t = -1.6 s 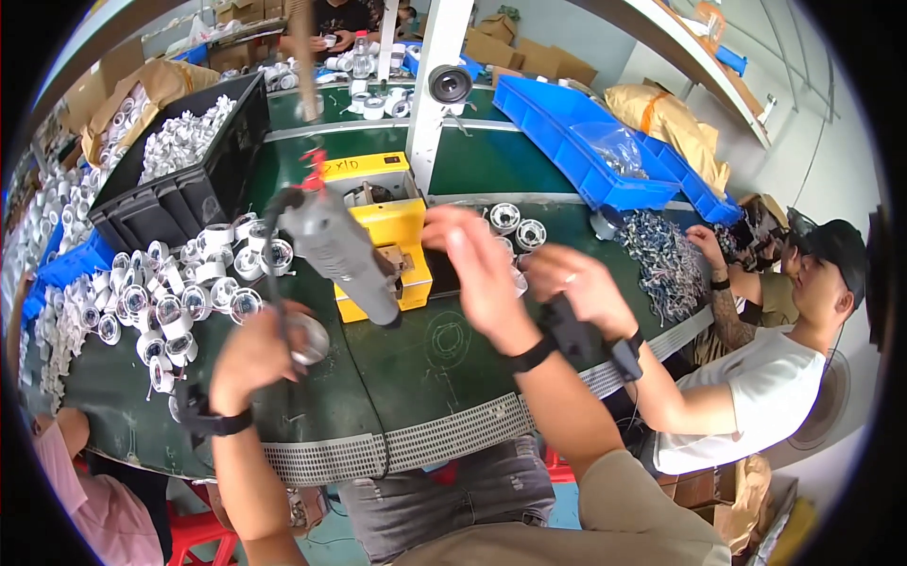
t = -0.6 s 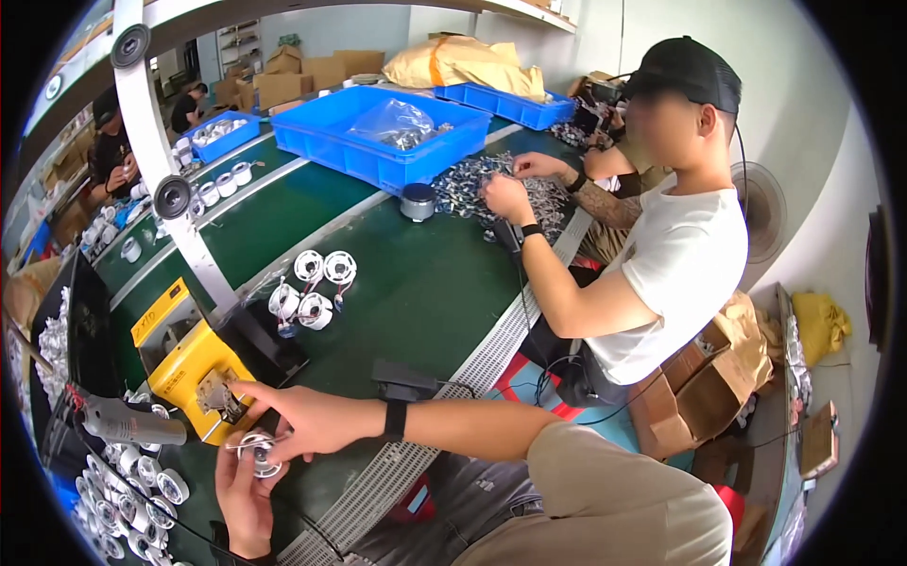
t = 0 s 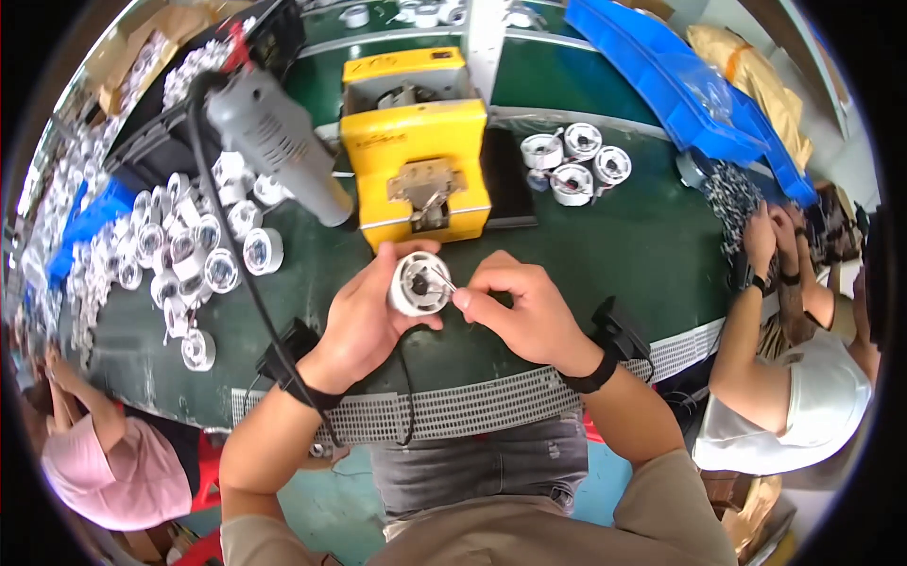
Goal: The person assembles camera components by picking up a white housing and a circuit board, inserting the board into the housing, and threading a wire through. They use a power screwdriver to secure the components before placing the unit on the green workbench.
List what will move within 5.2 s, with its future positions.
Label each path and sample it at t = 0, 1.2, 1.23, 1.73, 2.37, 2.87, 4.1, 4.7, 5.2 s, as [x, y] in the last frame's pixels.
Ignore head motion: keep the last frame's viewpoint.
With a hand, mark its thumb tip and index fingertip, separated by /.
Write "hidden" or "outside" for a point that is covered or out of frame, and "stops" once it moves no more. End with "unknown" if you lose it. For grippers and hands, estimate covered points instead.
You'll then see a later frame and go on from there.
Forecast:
gray power screwdriver: [276, 141] [276, 141] [276, 141] [276, 141] [276, 141] [276, 141] [507, 79] [495, 150] [454, 174]
white round camera housing: [421, 283] [444, 312] [444, 311] [450, 296] [419, 274] [434, 297] [419, 285] stops
left hand: [387, 243]/[437, 249] [444, 350]/[460, 285] [445, 350]/[463, 286] [446, 319]/[466, 284] [392, 280]/[411, 255] [427, 316]/[446, 238] [424, 279]/[427, 262] [419, 274]/[424, 260] [418, 272]/[425, 261]
right hand: [463, 298]/[471, 308] [471, 326]/[470, 331] [470, 327]/[469, 328] [471, 316]/[473, 310] [487, 272]/[482, 266] [456, 307]/[459, 288] [470, 92]/[486, 62] [467, 174]/[481, 121] [422, 211]/[439, 159]

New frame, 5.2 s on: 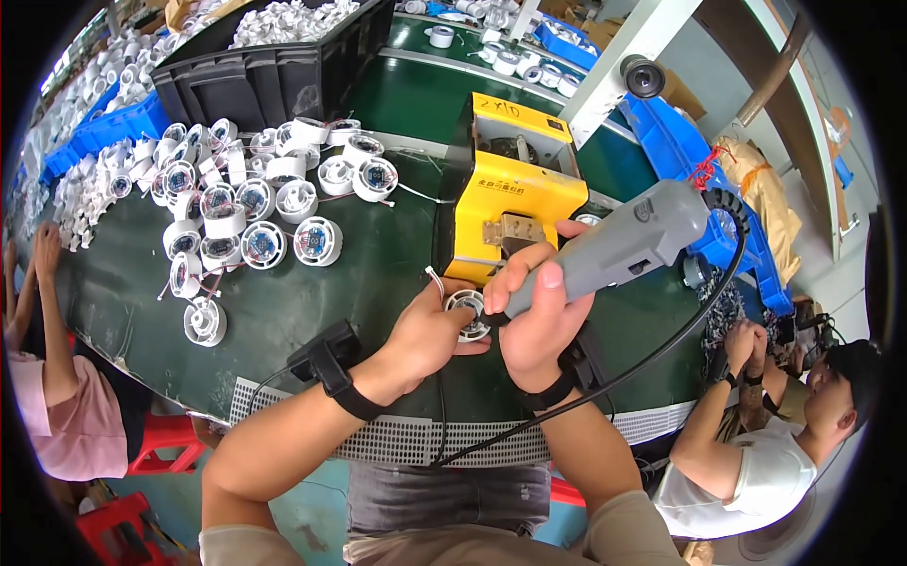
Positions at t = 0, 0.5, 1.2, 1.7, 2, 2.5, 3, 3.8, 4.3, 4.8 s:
gray power screwdriver: [612, 252] [475, 184] stops
white round camera housing: [468, 314] [335, 239] [307, 231] stops
white round camera housing: hidden hidden [512, 354] [489, 339] [491, 346] [475, 333] [479, 341] [486, 311] [496, 329] [491, 328]
left hand: [473, 305]/[476, 296] [337, 246]/[329, 211] [512, 394]/[535, 315] [483, 382]/[515, 317] [486, 381]/[522, 321] [476, 286]/[501, 316] [488, 300]/[505, 316] [476, 290]/[496, 273] [496, 323]/[517, 284] [503, 326]/[510, 285]
right hand: [549, 264]/[556, 220] [602, 276]/[599, 239] [502, 379]/[547, 318] [517, 342]/[519, 315] [519, 354]/[524, 341] [518, 360]/[519, 371] [501, 351]/[515, 357] [530, 334]/[534, 321] [512, 338]/[512, 323] [513, 317]/[520, 292]

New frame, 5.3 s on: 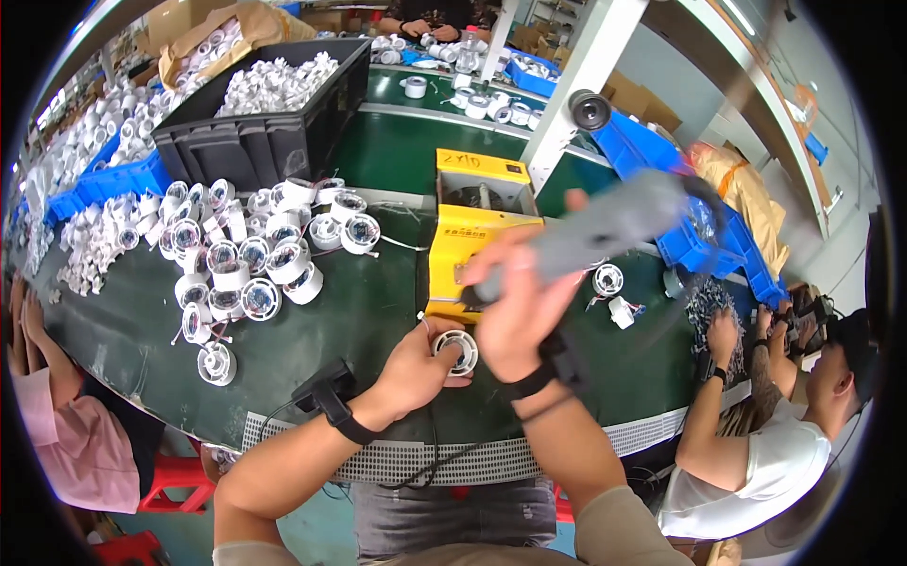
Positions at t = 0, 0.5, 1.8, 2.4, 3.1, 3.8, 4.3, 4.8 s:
gray power screwdriver: [588, 238] [584, 221] [526, 279] [398, 232] stops
white round camera housing: [453, 352] [455, 352] [437, 359] hidden hidden [338, 268] stops
white round camera housing: [622, 311] [622, 311] [622, 311] [611, 304] [485, 375] [455, 372] [460, 374] [465, 360]
left hand: [461, 347]/[465, 333] [459, 344]/[460, 334] [448, 335]/[452, 326] [312, 282]/[309, 276] [481, 367]/[493, 346] [450, 323]/[474, 363] [457, 333]/[474, 354] [453, 328]/[470, 323]
right hand: [518, 242]/[559, 191] [543, 218]/[563, 194] [465, 303]/[485, 272] [595, 305]/[614, 292] [497, 351]/[498, 318] [476, 393]/[479, 396] [470, 386]/[470, 378] [492, 362]/[489, 355]

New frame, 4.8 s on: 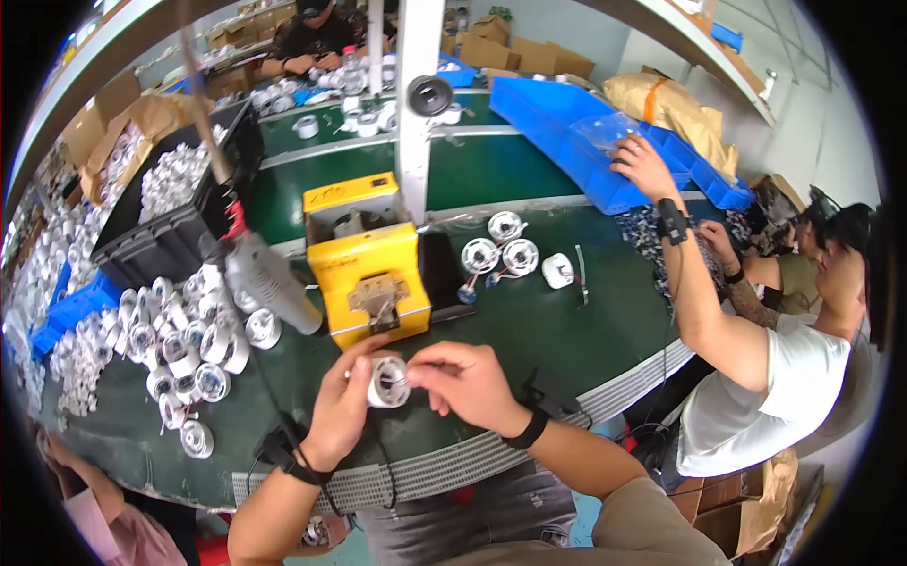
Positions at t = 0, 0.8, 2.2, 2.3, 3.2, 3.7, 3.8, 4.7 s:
gray power screwdriver: [272, 283] [272, 283] [422, 230] [416, 225] [409, 278] [373, 300] [374, 300] [266, 295]
white round camera housing: [387, 381] [398, 379] [385, 376] [384, 377] [380, 371] [377, 374] [379, 373] [237, 359]
left hand: [366, 354]/[389, 342] [386, 367]/[403, 340] [387, 370]/[397, 353] [387, 369]/[397, 353] [383, 363]/[392, 349] [380, 363]/[393, 350] [381, 361]/[395, 347] [335, 394]/[339, 403]
right hand: [415, 375]/[412, 369] [415, 388]/[414, 370] [421, 238]/[421, 194] [415, 235]/[416, 192] [425, 289]/[412, 243] [391, 322]/[385, 276] [388, 328]/[381, 282] [465, 285]/[479, 241]

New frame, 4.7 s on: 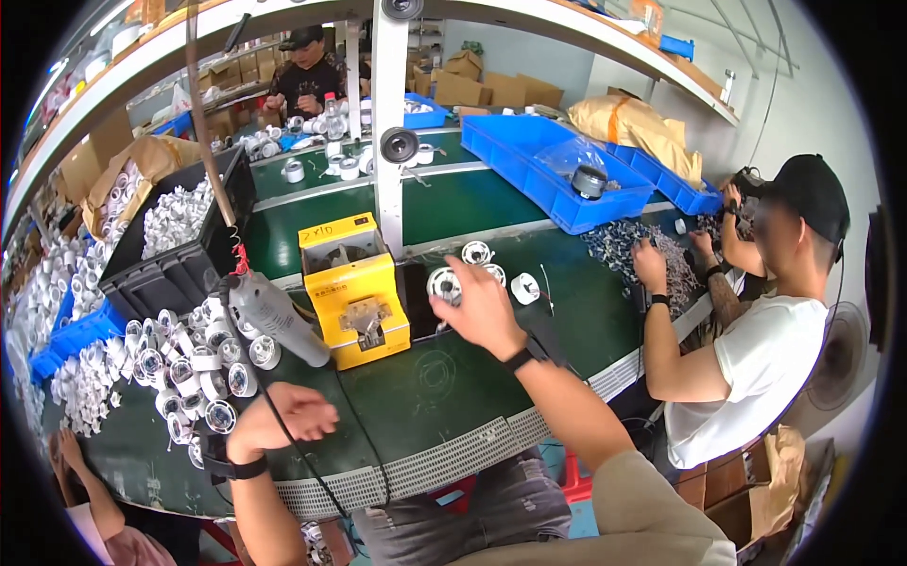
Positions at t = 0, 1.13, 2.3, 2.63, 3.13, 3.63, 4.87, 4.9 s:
gray power screwdriver: [276, 318] [276, 318] [276, 318] [276, 318] [276, 318] [281, 302] [388, 292] [386, 293]
white round camera housing: [445, 284] [376, 387] [383, 380] [386, 384] [390, 382] [374, 400] [368, 386] [369, 386]
left hand: [331, 403]/[335, 413] [353, 367]/[388, 369] [378, 381]/[389, 357] [383, 393]/[394, 354] [386, 389]/[390, 350] [381, 375]/[385, 360] [377, 380]/[380, 372] [376, 380]/[380, 372]
right hand: [442, 305]/[450, 265] [424, 370]/[419, 369] [415, 380]/[405, 379] [408, 388]/[403, 379] [400, 385]/[406, 356] [296, 343]/[308, 283] [382, 306]/[388, 276] [377, 313]/[384, 282]

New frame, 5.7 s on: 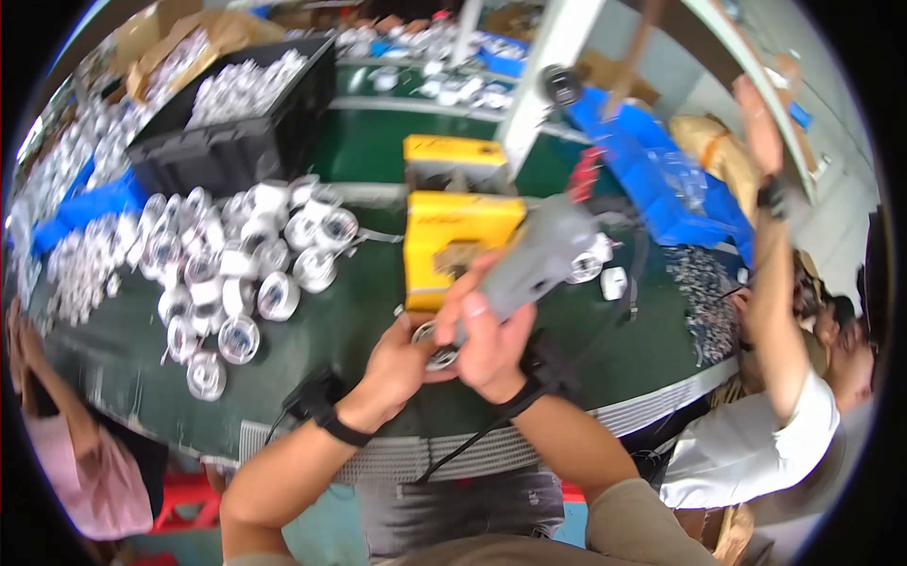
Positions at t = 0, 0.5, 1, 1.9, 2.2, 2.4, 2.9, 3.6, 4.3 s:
gray power screwdriver: [527, 269] [353, 239] stops
white round camera housing: [435, 345] [258, 247] hidden hidden hidden hidden hidden hidden hidden
white round camera housing: [614, 283] [614, 283] [597, 284] [451, 371] [443, 383] [450, 370] [458, 361] [462, 370] [472, 355]
left hand: [437, 336]/[440, 325] [283, 284]/[268, 257] [391, 380]/[372, 382] [432, 350]/[451, 342] [436, 344]/[455, 364] [434, 335]/[458, 349] [434, 353]/[453, 333] [451, 348]/[469, 340] [461, 367]/[476, 315]
right hand: [465, 296]/[471, 262] [518, 285]/[512, 254] [579, 286]/[600, 267] [621, 192]/[658, 180] [611, 192]/[647, 172] [575, 209]/[582, 199] [483, 351]/[469, 352] [477, 374]/[485, 373] [493, 366]/[479, 349]

